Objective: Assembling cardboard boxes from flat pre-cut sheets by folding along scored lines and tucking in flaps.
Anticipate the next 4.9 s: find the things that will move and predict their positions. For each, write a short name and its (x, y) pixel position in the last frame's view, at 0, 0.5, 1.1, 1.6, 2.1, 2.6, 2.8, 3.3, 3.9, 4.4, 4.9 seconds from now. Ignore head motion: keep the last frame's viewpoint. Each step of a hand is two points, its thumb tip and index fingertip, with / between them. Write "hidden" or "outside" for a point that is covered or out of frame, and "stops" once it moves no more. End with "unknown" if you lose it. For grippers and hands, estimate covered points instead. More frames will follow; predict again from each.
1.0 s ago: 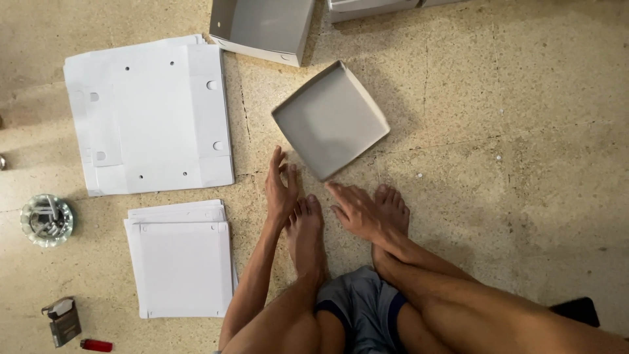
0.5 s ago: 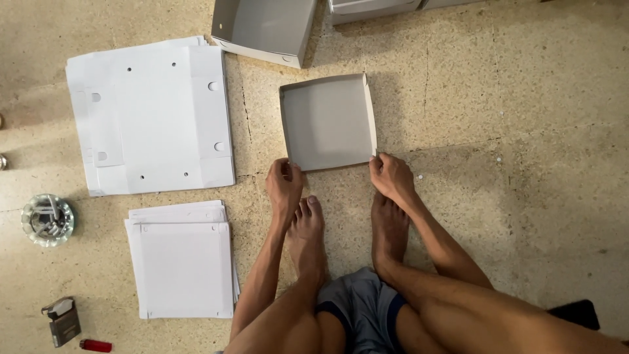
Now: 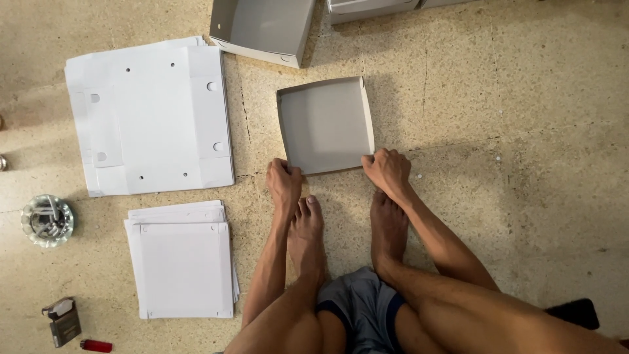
shallow white cardboard box lid: (324, 125) (325, 125) (325, 123) (343, 124) (394, 111) (423, 93) (424, 91) (314, 109) (297, 125) (297, 120) (299, 121)
deep cardboard box base with holes: (262, 28) (262, 28) (262, 28) (262, 28) (266, 10) (298, 105) (304, 119) (275, 139) hidden hidden hidden
left hand: (294, 172)/(290, 171) (292, 168)/(287, 162) (305, 153)/(288, 130) (304, 150)/(298, 139) (288, 61)/(294, 54) (343, 145)/(347, 143) (352, 156)/(352, 141) (320, 169)/(298, 133) (261, 158)/(250, 138) (260, 151)/(252, 135) (258, 147)/(254, 134)
right hand: (367, 160)/(378, 167) (369, 156)/(376, 166) (360, 149)/(368, 133) (377, 150)/(388, 128) (438, 142)/(432, 131) (473, 139)/(478, 123) (476, 142)/(479, 130) (319, 180)/(327, 160) (352, 143)/(353, 142) (348, 143)/(353, 131) (345, 154)/(350, 136)

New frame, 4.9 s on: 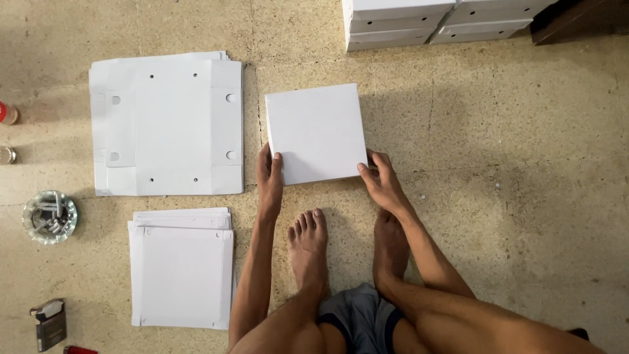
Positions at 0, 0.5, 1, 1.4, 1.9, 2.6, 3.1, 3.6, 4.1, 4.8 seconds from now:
shallow white cardboard box lid: (316, 134) (317, 133) (320, 140) (332, 161) (333, 161) (334, 161) (334, 159) (335, 158) (335, 162) (328, 127)
left hand: (276, 155)/(272, 144) (284, 153)/(268, 138) (298, 162)/(277, 142) (289, 139)/(273, 128) (313, 124)/(306, 124) (311, 129)/(312, 125) (311, 124)/(308, 123) (318, 124)/(313, 124) (321, 129)/(292, 111) (286, 147)/(276, 137)
right hand: (358, 165)/(362, 151) (353, 173)/(369, 136) (359, 172)/(368, 148) (376, 134)/(383, 123) (367, 131)/(374, 130) (370, 125)/(373, 121) (369, 123)/(375, 120) (369, 120)/(375, 118) (368, 121)/(376, 117) (370, 138)/(375, 118)

